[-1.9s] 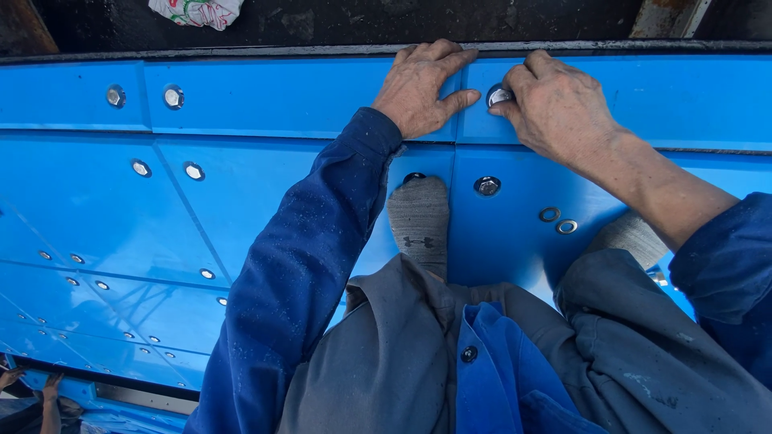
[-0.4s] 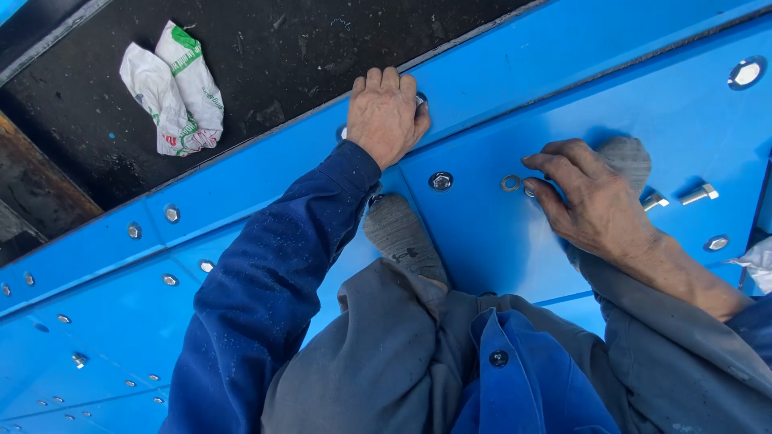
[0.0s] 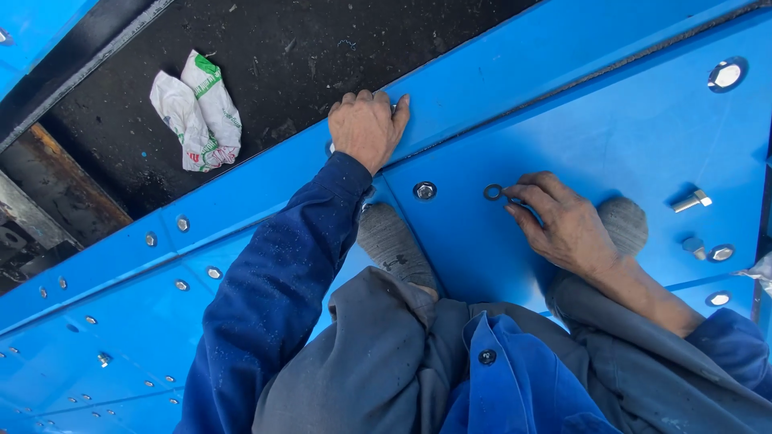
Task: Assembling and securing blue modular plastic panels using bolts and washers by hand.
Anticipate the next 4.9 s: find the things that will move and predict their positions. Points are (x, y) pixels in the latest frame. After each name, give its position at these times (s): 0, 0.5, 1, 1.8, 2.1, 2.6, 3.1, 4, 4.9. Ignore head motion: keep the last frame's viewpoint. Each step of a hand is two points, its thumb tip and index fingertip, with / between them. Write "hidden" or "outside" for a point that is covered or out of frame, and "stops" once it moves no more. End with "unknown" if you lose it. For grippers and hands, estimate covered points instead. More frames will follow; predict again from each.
steel hex bolt: hidden (396, 112) (379, 114) (373, 181) (363, 173) (389, 177) (393, 201) (353, 233) hidden
steel flat washer: (398, 114) (398, 114) (398, 114) (398, 114) (388, 108) (391, 174) hidden hidden hidden
left hand: (407, 103)/(379, 124) (396, 113)/(386, 105) (367, 108)/(369, 102) (358, 190)/(375, 173) (366, 183)/(375, 165) (401, 187)/(403, 165) (401, 214)/(403, 186) (321, 198)/(299, 195) outside
right hand: (508, 212)/(508, 193) (562, 190)/(563, 177) (530, 175)/(529, 159) (396, 137)/(407, 115) (398, 123)/(409, 117) (390, 165)/(392, 157) (430, 220)/(417, 192) (713, 226)/(763, 202) outside

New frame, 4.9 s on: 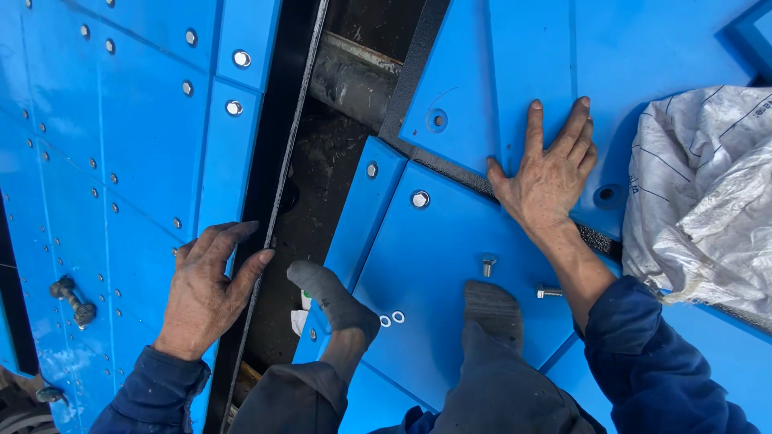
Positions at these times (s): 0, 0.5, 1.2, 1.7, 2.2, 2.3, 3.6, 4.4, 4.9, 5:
narrow blue plastic strip: (532, 78) (524, 25) outside outside outside outside outside hidden hidden hidden
large blue plastic panel: (464, 84) (464, 84) (464, 84) (464, 84) (464, 84) (464, 84) (561, 24) (547, 95) (537, 116) (539, 125)
crumpled white woven sack: (706, 193) (706, 193) (706, 193) (706, 193) (717, 201) (716, 203) outside hidden hidden hidden
left hand: (269, 259)/(252, 229) (461, 137)/(428, 87) outside outside (524, 60)/outside (541, 122)/(562, 21) outside (448, 100)/(420, 76) (452, 106)/(422, 67) (457, 102)/(423, 53)
right hand: (493, 165)/(539, 108) (488, 215)/(532, 147) (545, 117)/(609, 45) (567, 210)/(611, 178) (612, 272)/(626, 267) (642, 287)/(669, 287) outside (555, 237)/(595, 212) (552, 234)/(587, 204) (555, 222)/(593, 194)

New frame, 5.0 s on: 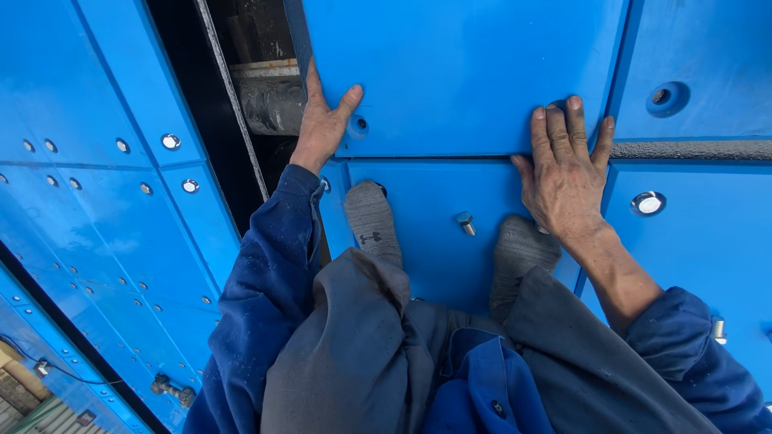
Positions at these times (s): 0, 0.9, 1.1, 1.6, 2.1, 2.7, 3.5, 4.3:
large blue plastic panel: (464, 60) outside outside outside outside outside outside outside
large blue plastic panel: (700, 66) (700, 66) (700, 66) (721, 19) outside outside outside outside
left hand: (360, 89)/(310, 57) (365, 70)/(314, 40) (364, 1)/outside outside outside outside outside (370, 40)/(321, 8)
right hand: (513, 158)/(537, 112) (590, 138)/(625, 96) (635, 77)/(689, 16) unknown

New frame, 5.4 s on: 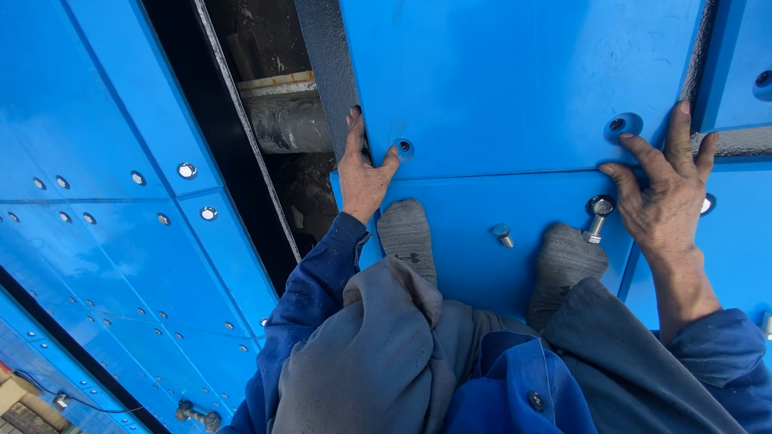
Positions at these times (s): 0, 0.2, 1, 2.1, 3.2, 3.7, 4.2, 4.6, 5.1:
large blue plastic panel: (513, 72) (512, 72) (497, 32) outside (503, 37) (477, 72) (482, 64) (412, 17) (359, 20)
left hand: (394, 152)/(360, 112) (391, 153)/(357, 114) (389, 148)/(354, 109) (394, 155)/(356, 120) (366, 165)/(339, 143) (341, 209)/(316, 187) (346, 226)/(369, 228) (238, 160)/(265, 179) (169, 4)/(178, 13)
right hand: (603, 174)/(627, 147) (600, 174)/(621, 149) (602, 164)/(670, 107) (609, 173)/(671, 117) (617, 179)/(665, 155) (588, 180)/(642, 110) outside outside (541, 150)/(591, 74)

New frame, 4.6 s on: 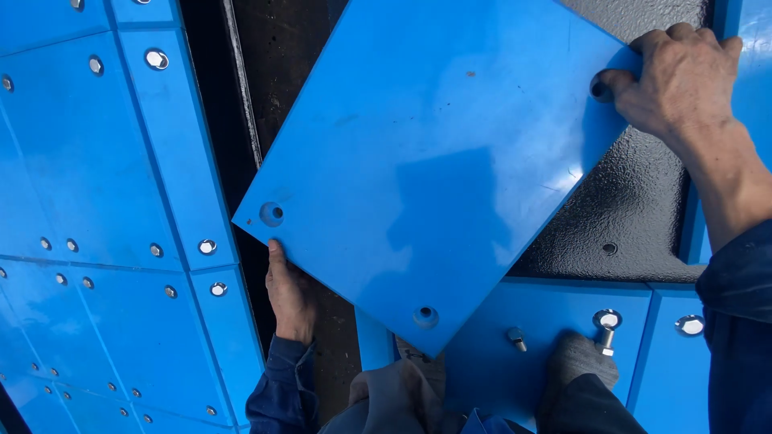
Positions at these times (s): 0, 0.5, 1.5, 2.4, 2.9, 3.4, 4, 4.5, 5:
large blue plastic panel: (440, 145) (391, 142) (408, 89) (352, 100) (347, 125) (397, 121) (535, 120) (524, 160) (517, 166)
left hand: (271, 246)/(292, 263) (237, 116)/(239, 119) (263, 140)/(245, 147) (208, 93)/(199, 105) (215, 88)/(201, 91) (291, 53)/(264, 41) (439, 167)/(390, 129) (418, 240)/(383, 201) (418, 235)/(385, 201)
right hand: (613, 83)/(659, 58) (547, 259)/(586, 202) (499, 189)/(508, 144) (466, 192)/(478, 138) (445, 265)/(454, 221) (467, 281)/(478, 238) (596, 278)/(627, 239) (586, 284)/(600, 255) (601, 283)/(615, 255)

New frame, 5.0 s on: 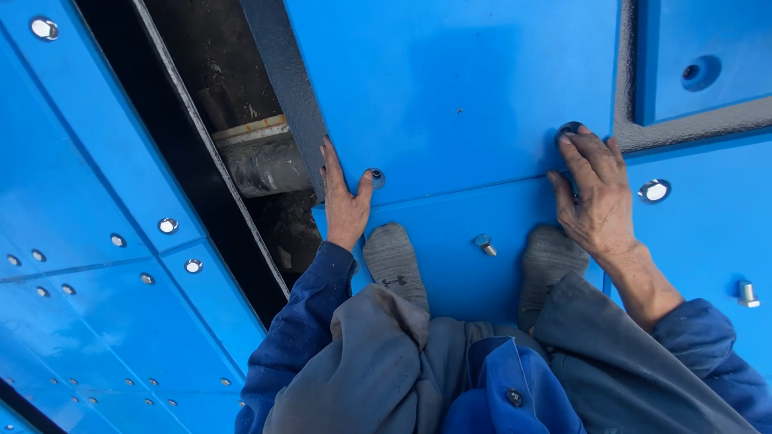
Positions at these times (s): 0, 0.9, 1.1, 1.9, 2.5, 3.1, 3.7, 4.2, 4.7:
large blue plastic panel: (464, 78) (426, 19) stops
steel hex bolt: hidden (593, 209) (573, 215) (546, 208) (580, 191) (612, 190) (583, 143) (527, 189) (563, 142)
steel hex bolt: (485, 245) (490, 213) (491, 206) (502, 250) stops
steel flat washer: hidden hidden hidden hidden hidden outside (567, 126) (520, 183) (560, 142)
left hand: (370, 173)/(327, 144) (451, 241)/(467, 231) (467, 202)/(467, 188) (426, 198)/(434, 179) outside outside (563, 122)/(569, 117) (508, 183)/(517, 173) (468, 168)/(468, 147)
right hand: (553, 178)/(563, 144) (598, 217)/(594, 197) (566, 225)/(563, 201) (544, 223)/(532, 202) (585, 203)/(580, 192) (618, 201)/(612, 191) (577, 164)/(599, 145) (516, 205)/(529, 185) (553, 158)/(569, 136)

